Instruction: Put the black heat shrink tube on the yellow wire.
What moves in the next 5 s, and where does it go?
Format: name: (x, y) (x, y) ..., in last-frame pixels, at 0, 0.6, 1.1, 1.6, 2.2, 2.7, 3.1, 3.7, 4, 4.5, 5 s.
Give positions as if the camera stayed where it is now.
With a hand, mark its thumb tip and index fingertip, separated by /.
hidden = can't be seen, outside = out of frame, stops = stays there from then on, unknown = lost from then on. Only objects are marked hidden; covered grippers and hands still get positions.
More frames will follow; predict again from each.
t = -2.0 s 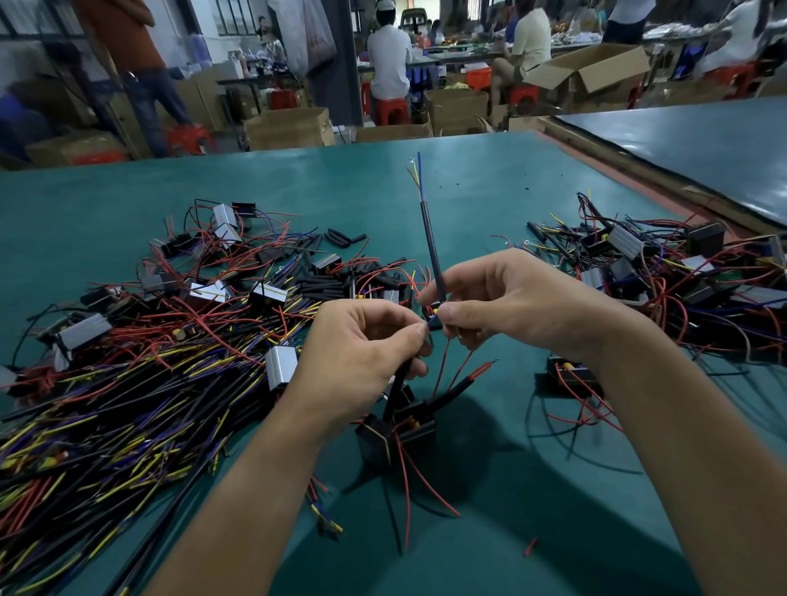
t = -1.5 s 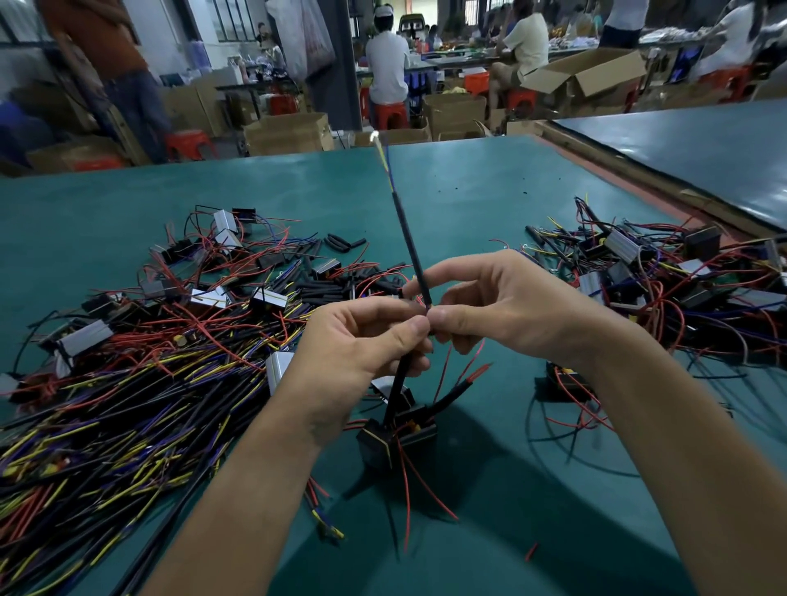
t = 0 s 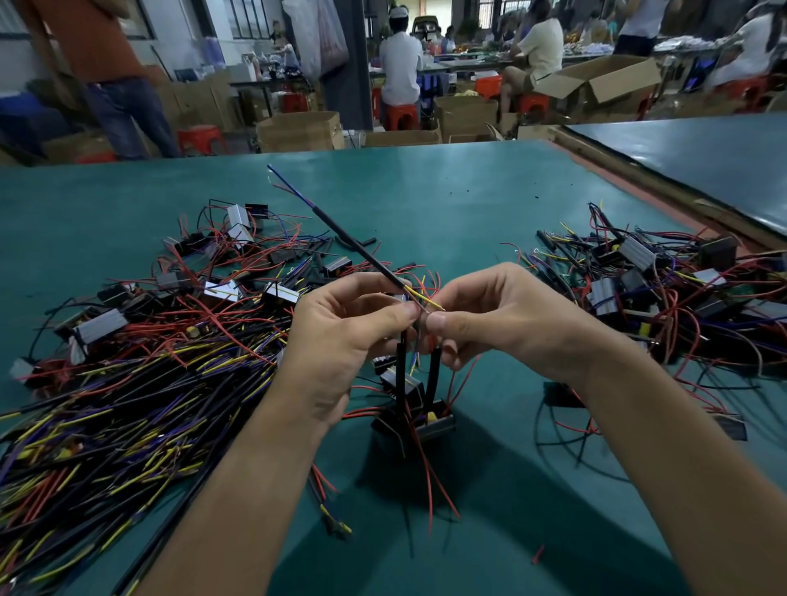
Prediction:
black sleeved cable with yellow and purple wires and attached modules: (360, 249) (340, 258) (346, 261) (345, 262) (345, 278) (334, 287) (321, 290) (308, 311) (310, 311) (319, 318) (316, 317)
left hand: (415, 309)/(409, 293) (405, 294)/(411, 295) (407, 299)/(414, 294) (405, 298)/(411, 298) (423, 318)/(424, 316) (412, 317)/(413, 321) (406, 317)/(407, 323) (400, 313)/(409, 332) (409, 312)/(416, 331) (421, 310)/(425, 326) (415, 307)/(419, 323)
right hand: (429, 326)/(420, 333) (439, 329)/(426, 306) (431, 326)/(434, 313) (425, 328)/(429, 322) (421, 321)/(435, 334) (419, 324)/(423, 333) (415, 324)/(416, 330) (410, 325)/(416, 333) (419, 321)/(421, 332) (433, 332)/(429, 340) (429, 323)/(417, 336)

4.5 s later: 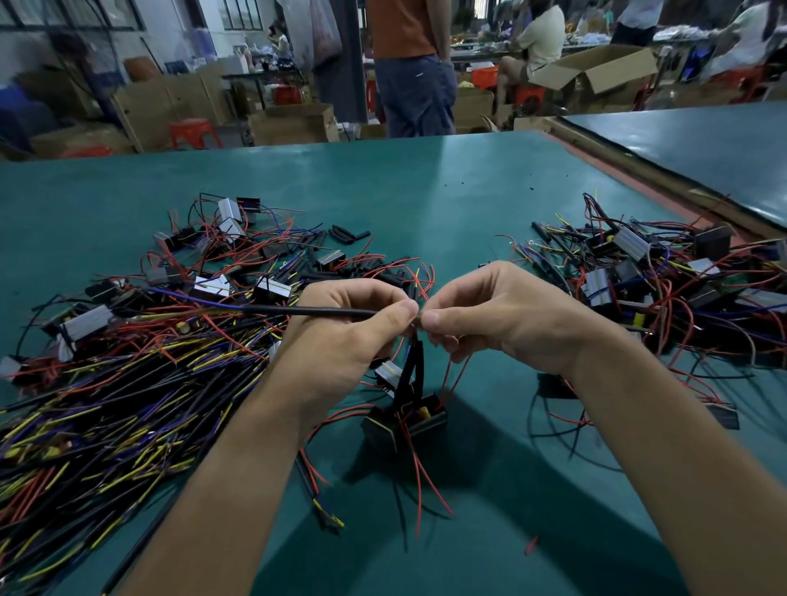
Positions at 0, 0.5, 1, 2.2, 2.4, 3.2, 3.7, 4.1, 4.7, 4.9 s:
left hand: (412, 302)/(416, 318) (405, 300)/(409, 315) (407, 301)/(409, 320) (407, 307)/(407, 306) (414, 306)/(409, 305) (421, 320)/(412, 314) (411, 327)/(415, 328) (414, 319)/(422, 337) (415, 324)/(419, 333) (415, 320)/(417, 329)
right hand: (423, 324)/(420, 332) (419, 315)/(408, 328) (408, 320)/(414, 333) (414, 318)/(416, 332) (417, 314)/(419, 330) (418, 311)/(425, 322) (414, 312)/(424, 330) (417, 313)/(428, 330) (411, 311)/(414, 316) (409, 314)/(410, 323)

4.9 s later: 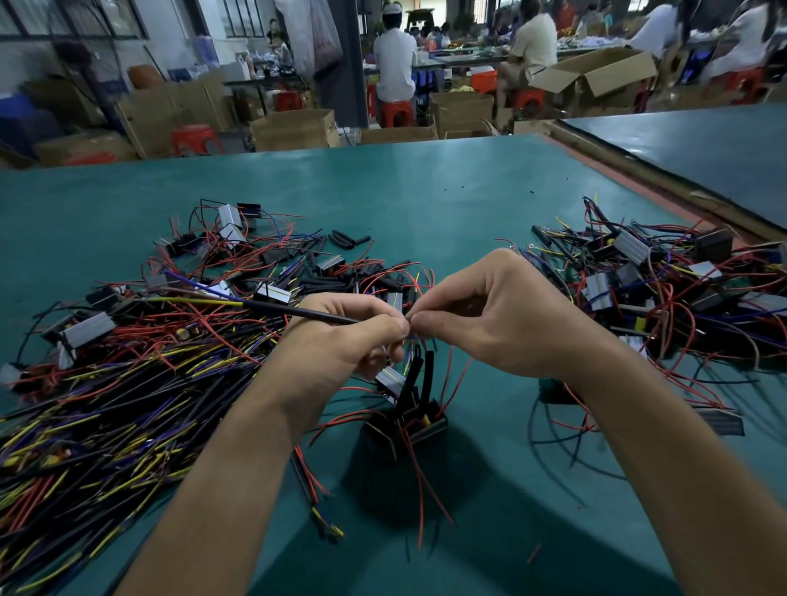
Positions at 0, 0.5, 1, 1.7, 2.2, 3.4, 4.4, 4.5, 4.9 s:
black sleeved cable with yellow and purple wires and attached modules: (303, 312) (297, 309) (312, 314) (306, 317) (305, 315) (287, 306) (302, 313) stops
left hand: (413, 327)/(415, 337) (405, 332)/(412, 345) (419, 342)/(422, 345) (430, 359)/(429, 354) (434, 363)/(425, 353) (414, 341)/(414, 347) (411, 331)/(422, 332) (411, 332)/(422, 333) (413, 338)/(413, 347)
right hand: (408, 321)/(408, 331) (408, 320)/(425, 340) (417, 328)/(439, 351) (415, 333)/(433, 354) (420, 332)/(438, 352) (408, 347)/(425, 362) (413, 337)/(431, 357) stops

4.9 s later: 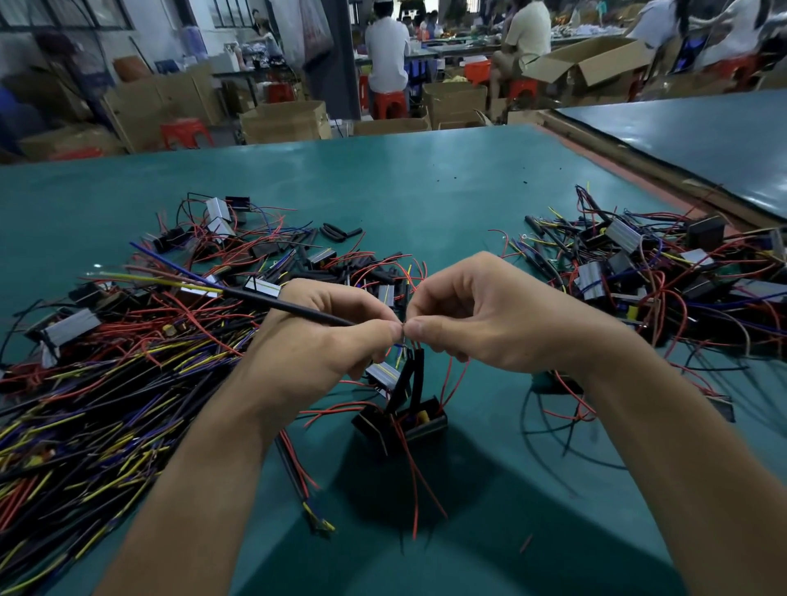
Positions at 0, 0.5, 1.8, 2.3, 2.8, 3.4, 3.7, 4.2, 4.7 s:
black sleeved cable with yellow and purple wires and attached modules: (289, 307) (287, 304) (328, 260) (308, 233) (308, 230) (323, 227) (332, 225) (337, 228) (344, 239)
black heat shrink tube: (417, 379) (416, 379) (416, 373) (409, 360) (409, 349) (413, 361) (413, 361) (415, 364) (421, 367)
left hand: (402, 330)/(402, 340) (402, 330)/(403, 344) (388, 296)/(385, 288) (356, 266)/(368, 283) (357, 269)/(370, 284) (375, 283)/(390, 279) (375, 284)/(394, 274) (381, 288)/(396, 277) (391, 295)/(401, 284)
right hand: (405, 327)/(423, 346) (408, 326)/(418, 341) (419, 331)/(430, 336) (404, 366)/(415, 382) (402, 340)/(417, 355) (395, 326)/(412, 354) stops

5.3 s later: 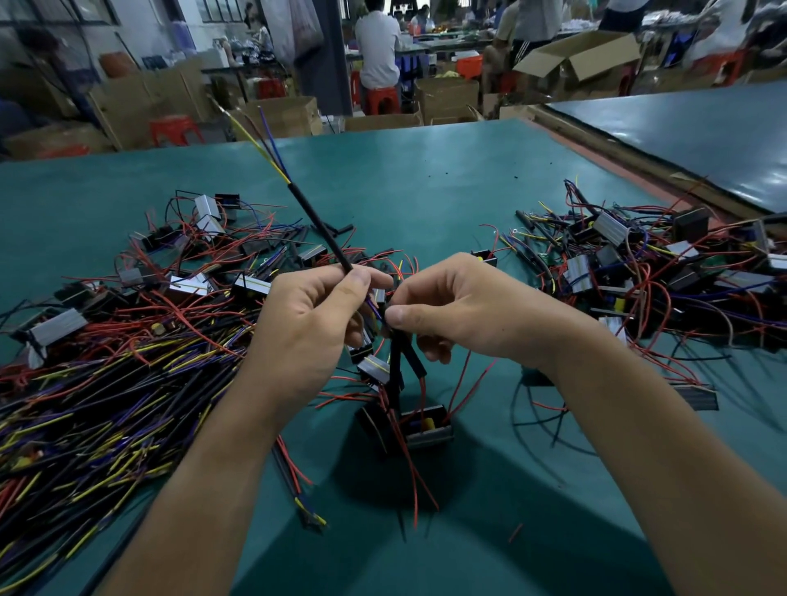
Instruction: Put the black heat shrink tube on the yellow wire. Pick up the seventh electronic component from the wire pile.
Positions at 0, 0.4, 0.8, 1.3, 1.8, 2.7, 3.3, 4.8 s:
black sleeved cable with yellow and purple wires and attached modules: (320, 226) (334, 232) (389, 224) (404, 216) (407, 212) (400, 210) (343, 203) hidden
black heat shrink tube: (412, 355) (416, 351) (425, 338) (425, 339) (427, 336) (419, 337) (394, 297) hidden
left hand: (365, 268)/(394, 284) (373, 277)/(404, 285) (434, 361)/(403, 347) (418, 354)/(399, 353) (418, 358)/(402, 355) (412, 310)/(413, 298) (388, 296)/(393, 289) (385, 301)/(384, 298)
right hand: (385, 316)/(398, 335) (378, 300)/(377, 312) (398, 287)/(413, 302) (401, 310)/(413, 295) (402, 309)/(417, 293) (397, 285)/(401, 290) (396, 325)/(378, 341) (590, 229)/(584, 219)

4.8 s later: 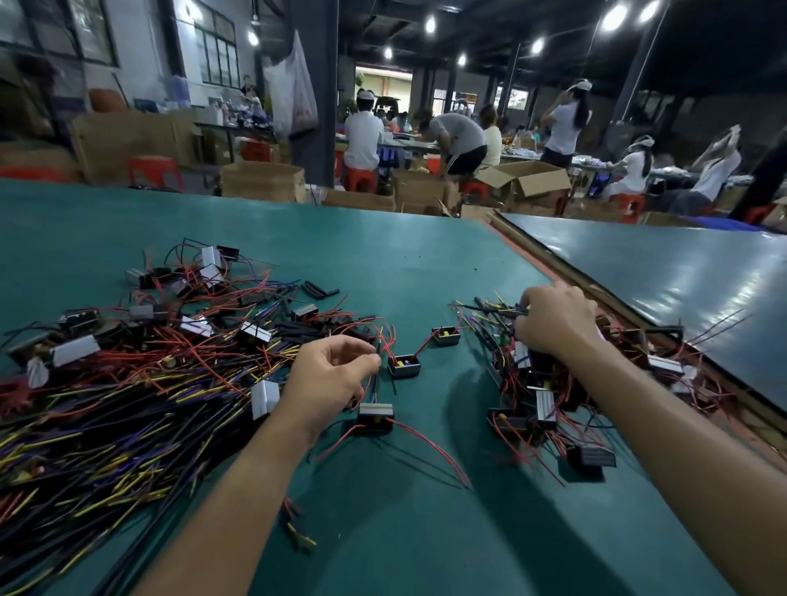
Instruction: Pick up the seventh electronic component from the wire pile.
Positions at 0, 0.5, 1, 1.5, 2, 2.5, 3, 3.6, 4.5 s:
silver and black component with red wires: (264, 398) (264, 398) (280, 348) (295, 296) (397, 319) (433, 413) (446, 449) (438, 468) (430, 464)
silver and black component with red wires: (375, 418) hidden hidden hidden (328, 388) (363, 381) (373, 391) (385, 404) (382, 416)
left hand: (376, 359)/(377, 357) (411, 412)/(393, 398) unknown
right hand: (530, 322)/(526, 314) (356, 322)/(377, 330) (227, 416)/(264, 381) (290, 274)/(279, 290) (379, 295)/(370, 302) (402, 384)/(398, 386) (417, 366)/(407, 349) (415, 377)/(401, 378) (408, 380)/(414, 385)

